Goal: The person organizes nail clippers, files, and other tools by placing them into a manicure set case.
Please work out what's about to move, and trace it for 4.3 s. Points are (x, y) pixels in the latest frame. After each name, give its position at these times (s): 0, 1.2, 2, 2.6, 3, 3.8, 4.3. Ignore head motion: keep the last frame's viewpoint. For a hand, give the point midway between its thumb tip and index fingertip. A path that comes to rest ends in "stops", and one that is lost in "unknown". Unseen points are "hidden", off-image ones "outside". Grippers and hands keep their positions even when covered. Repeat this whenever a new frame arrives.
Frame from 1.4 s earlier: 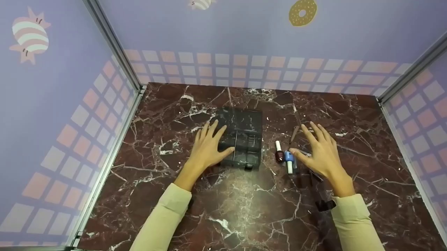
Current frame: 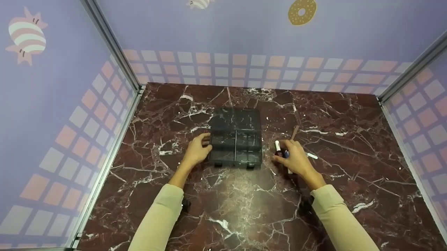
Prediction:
dark red nail polish bottle with white cap: (279, 149) (255, 148) (248, 156) stops
right hand: (274, 148) (251, 146) (244, 151) (280, 149) (287, 153) (284, 153) (283, 149)

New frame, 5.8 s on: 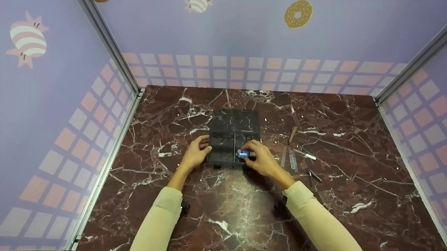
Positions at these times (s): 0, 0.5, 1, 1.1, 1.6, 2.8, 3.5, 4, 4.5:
bronze nail clipper: (293, 135) (293, 135) (293, 135) (293, 135) (293, 135) (294, 133) (293, 134) (291, 134) (284, 133)
right hand: (241, 151) (239, 152) (265, 145) (273, 143) (293, 138) (292, 134) (293, 134) (293, 135) (284, 135)

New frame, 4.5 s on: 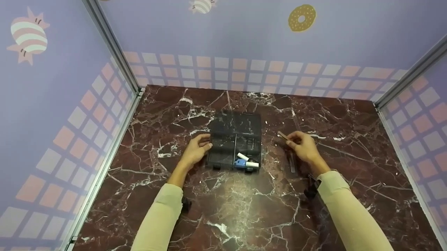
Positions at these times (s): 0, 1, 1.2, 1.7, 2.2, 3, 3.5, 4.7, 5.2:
bronze nail clipper: (284, 137) (249, 137) (248, 138) (247, 139) (250, 149) stops
right hand: (285, 138) (250, 138) (249, 138) (249, 139) (262, 135) (298, 151) (305, 169) (307, 176) (304, 173)

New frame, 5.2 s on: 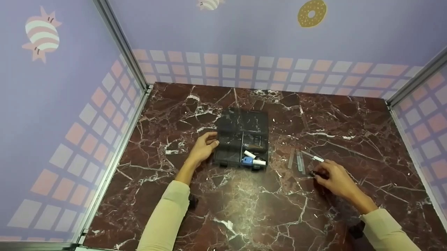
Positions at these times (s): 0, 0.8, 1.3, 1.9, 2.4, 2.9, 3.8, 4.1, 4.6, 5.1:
dark metal nail clipper: (317, 174) (292, 160) (272, 143) (256, 137) stops
pointed silver nail file: (314, 157) (314, 157) (314, 157) (314, 157) (314, 157) (313, 157) (311, 156) (311, 156) (308, 151) (284, 144)
right hand: (312, 172) (287, 158) (268, 141) (253, 136) (257, 134) (285, 140) (312, 154) (312, 155) (309, 151) (285, 143)

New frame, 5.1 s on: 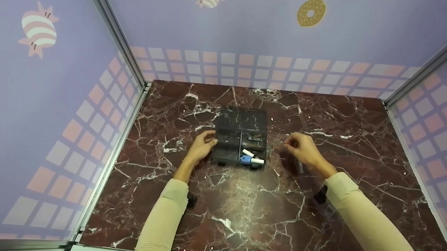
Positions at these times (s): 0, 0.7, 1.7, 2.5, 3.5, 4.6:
pointed silver nail file: (283, 143) (241, 144) (225, 149) (226, 157) stops
translucent grey nail file: (300, 167) (300, 167) (300, 167) (300, 167) (297, 160) (298, 157)
right hand: (283, 142) (243, 144) (228, 145) (280, 143) (298, 155) (296, 155)

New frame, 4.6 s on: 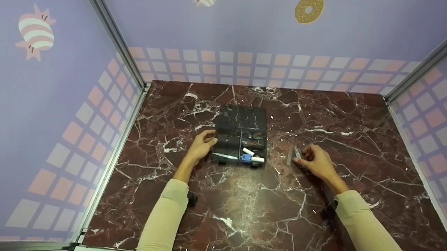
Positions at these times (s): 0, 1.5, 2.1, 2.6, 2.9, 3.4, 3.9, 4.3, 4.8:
translucent grey nail file: (298, 155) (298, 151) (273, 140) (248, 135) (237, 133) (227, 134) (225, 134) (227, 140) (227, 140)
right hand: (296, 153) (301, 149) (276, 140) (251, 134) (241, 133) (230, 133) (229, 133) (236, 132) (265, 137)

